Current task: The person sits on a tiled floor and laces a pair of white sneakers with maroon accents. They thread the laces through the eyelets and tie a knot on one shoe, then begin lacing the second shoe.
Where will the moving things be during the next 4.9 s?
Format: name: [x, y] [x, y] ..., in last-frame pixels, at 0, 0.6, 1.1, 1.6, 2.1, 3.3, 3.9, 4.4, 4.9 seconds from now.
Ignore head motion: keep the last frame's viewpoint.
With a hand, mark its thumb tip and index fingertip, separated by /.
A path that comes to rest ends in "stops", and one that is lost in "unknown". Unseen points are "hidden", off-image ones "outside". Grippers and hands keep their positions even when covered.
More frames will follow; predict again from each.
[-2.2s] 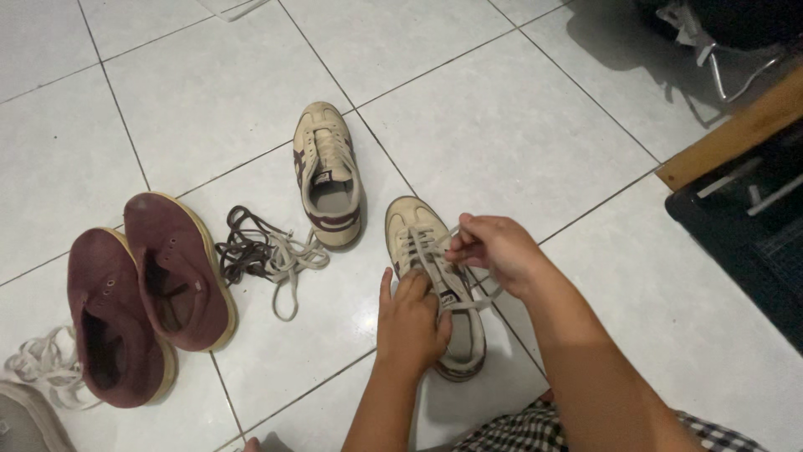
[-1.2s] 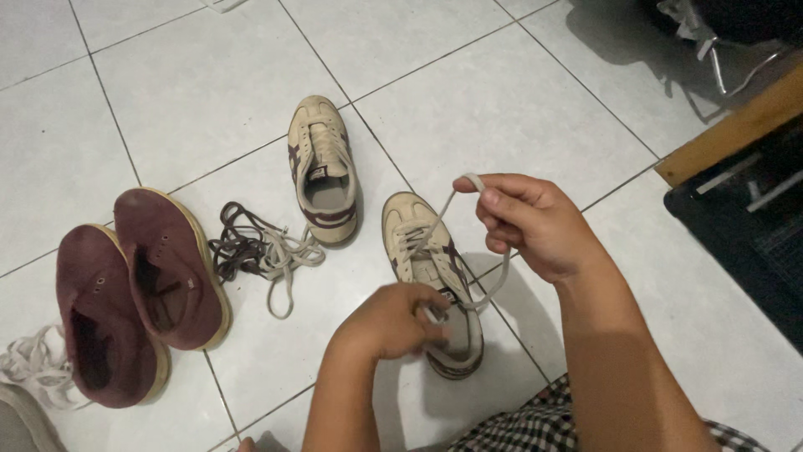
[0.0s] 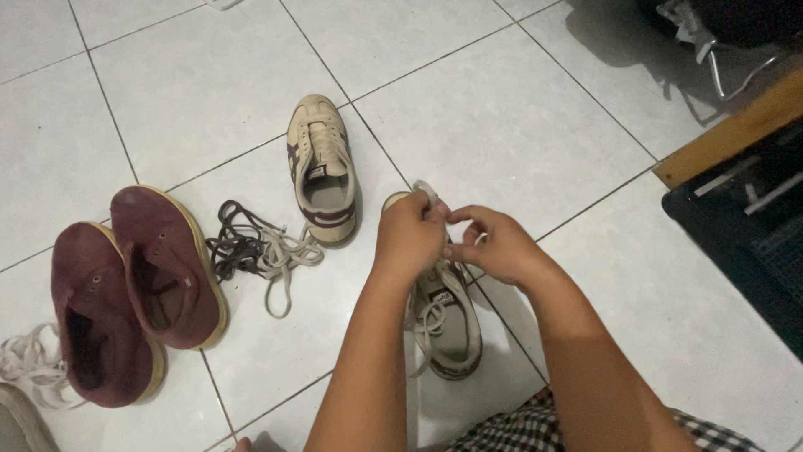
left hand: [439, 206]/[439, 213] [445, 213]/[450, 220] [435, 279]/[430, 266] [439, 273]/[434, 260] [438, 274]/[434, 263] [399, 252]/[410, 260] [439, 296]/[433, 294] [437, 272]/[418, 266] [443, 270]/[445, 267]
right hand: [449, 257]/[452, 229] [438, 257]/[439, 259] [447, 259]/[449, 257] [451, 252]/[450, 260] [453, 246]/[445, 249] [438, 267]/[449, 237] stops

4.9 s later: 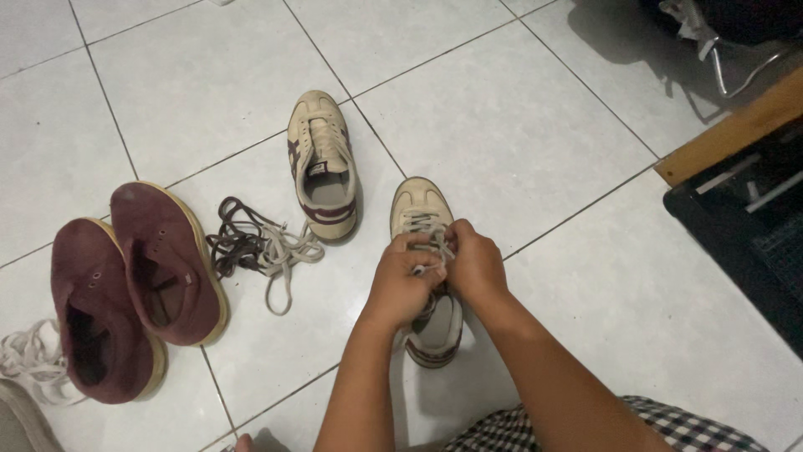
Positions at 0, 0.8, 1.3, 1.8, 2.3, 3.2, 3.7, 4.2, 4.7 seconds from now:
off-white shoelace: [428, 246] [422, 238] [417, 240] [419, 256] [420, 257] [423, 261] [413, 265] stops
left hand: [443, 266]/[445, 264] [420, 270]/[421, 270] [413, 269]/[410, 267] [408, 287]/[411, 277] [408, 295]/[415, 267] [378, 248]/[372, 242] [396, 266]/[389, 265] [399, 259]/[397, 252] [400, 268]/[401, 253]
right hand: [443, 256]/[450, 236] [432, 262]/[441, 238] [427, 264]/[428, 259] [421, 275]/[423, 272] [433, 271]/[429, 285] [461, 213]/[483, 181] [420, 291]/[419, 273] [419, 284]/[413, 262] [416, 274]/[415, 260]

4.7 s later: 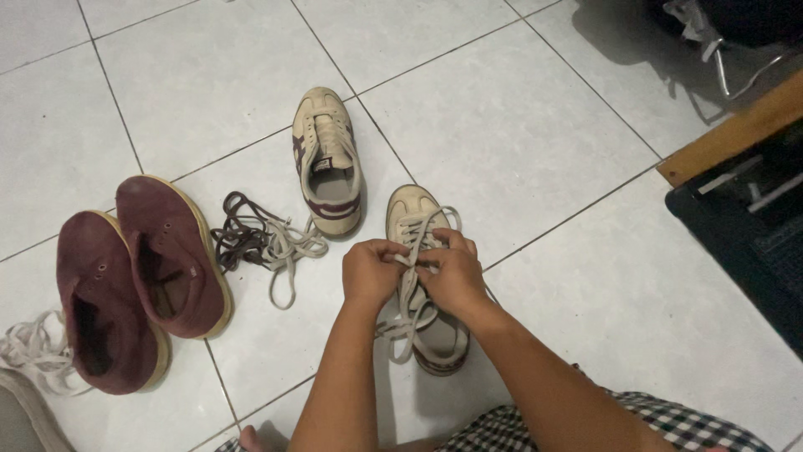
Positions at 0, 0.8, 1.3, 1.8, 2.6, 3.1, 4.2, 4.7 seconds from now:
white sneaker with maroon accents: [428, 280] [433, 284] [431, 279] [432, 277] [432, 279] [429, 266] stops
off-white shoelace: [413, 261] [420, 259] [422, 250] [423, 249] [430, 257] [424, 251] [414, 256] [420, 243]
left hand: [402, 265]/[403, 251] [422, 281]/[395, 246] [417, 271]/[396, 250] [416, 272]/[418, 256] [418, 283]/[420, 276] [403, 256]/[402, 270] [388, 251]/[395, 262] [406, 284]/[411, 271]
right hand: [418, 272]/[418, 258] [429, 263]/[427, 259] [444, 245]/[441, 244] [435, 278]/[431, 277] [448, 312]/[439, 265] [431, 286]/[441, 253] [435, 277]/[421, 262] [423, 266]/[426, 269]

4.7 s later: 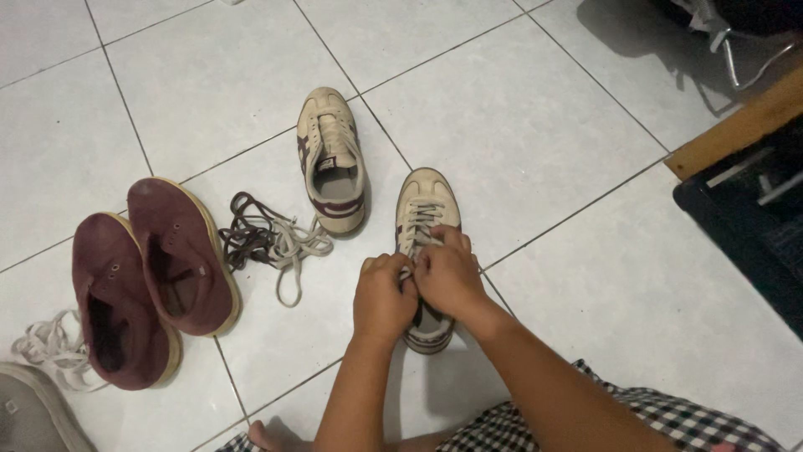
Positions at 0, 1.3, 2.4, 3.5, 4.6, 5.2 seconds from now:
off-white shoelace: [420, 241] [435, 225] [425, 239] [423, 226] [413, 270] [420, 246]
left hand: [407, 282]/[411, 269] [464, 241]/[468, 238] [434, 222]/[427, 214] [431, 259]/[426, 250] [367, 293]/[369, 317] [425, 274]/[420, 263]
right hand: [424, 264]/[427, 267] [445, 202]/[425, 201] [434, 252]/[433, 251] [434, 247]/[442, 246] [429, 276]/[446, 251] [430, 275]/[440, 255]

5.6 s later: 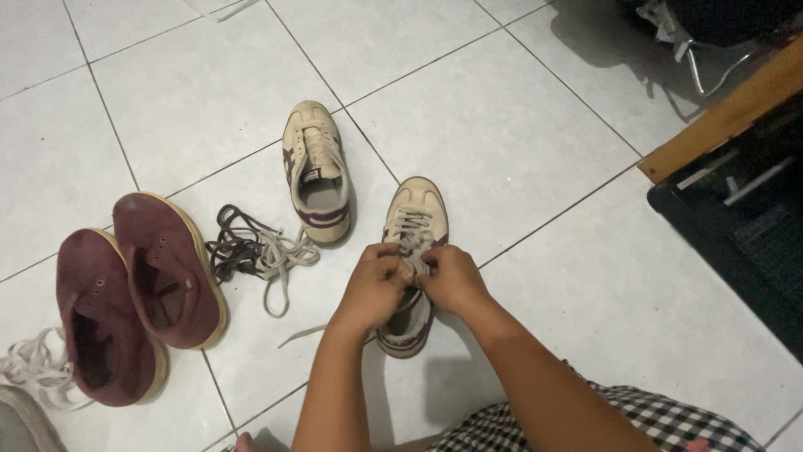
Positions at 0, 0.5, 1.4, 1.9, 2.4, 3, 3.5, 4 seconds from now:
left hand: [406, 273]/[407, 278] [386, 269]/[382, 265] [374, 264]/[366, 253] [418, 200]/[429, 201] [389, 250]/[393, 247] [390, 250]/[387, 246] stops
right hand: [416, 281]/[427, 260] [414, 282]/[427, 259] [461, 219]/[446, 224] [398, 267]/[395, 279] [417, 232]/[415, 221] [395, 273]/[404, 258] [396, 267]/[397, 270] [399, 269]/[399, 269]

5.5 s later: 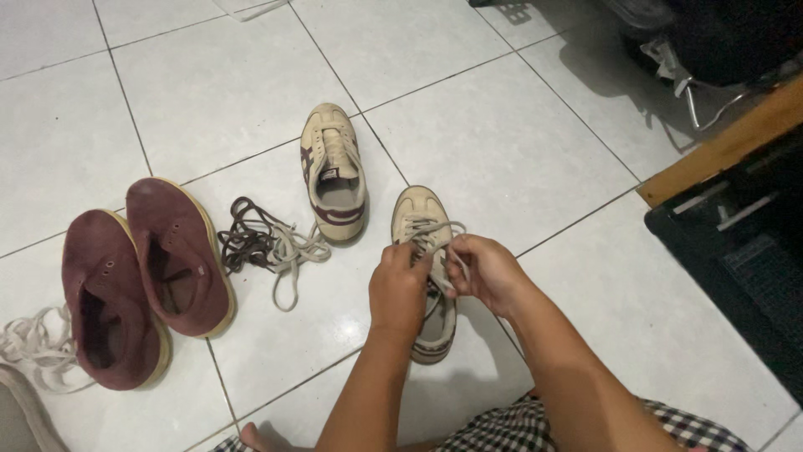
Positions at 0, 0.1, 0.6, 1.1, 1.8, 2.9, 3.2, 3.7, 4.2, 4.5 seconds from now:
off-white shoelace: [434, 250] [433, 251] [426, 259] [426, 262] [419, 256] [415, 258] [414, 259] [413, 255] [420, 255] [420, 256]
left hand: [419, 269]/[429, 253] [414, 269]/[421, 254] [424, 267]/[429, 270] [464, 319]/[458, 308] [418, 290]/[414, 291] [410, 293]/[413, 305] [412, 292]/[415, 306] [405, 287]/[409, 301] [413, 281]/[421, 296] [412, 290]/[405, 295]
right hand: [455, 240]/[451, 255] [445, 267]/[444, 265] [428, 274]/[442, 267] [432, 289]/[438, 265] [431, 288]/[440, 259] [412, 277]/[411, 270] [407, 279]/[409, 273] [409, 282]/[406, 277] [437, 255]/[424, 243] [429, 253]/[433, 273]

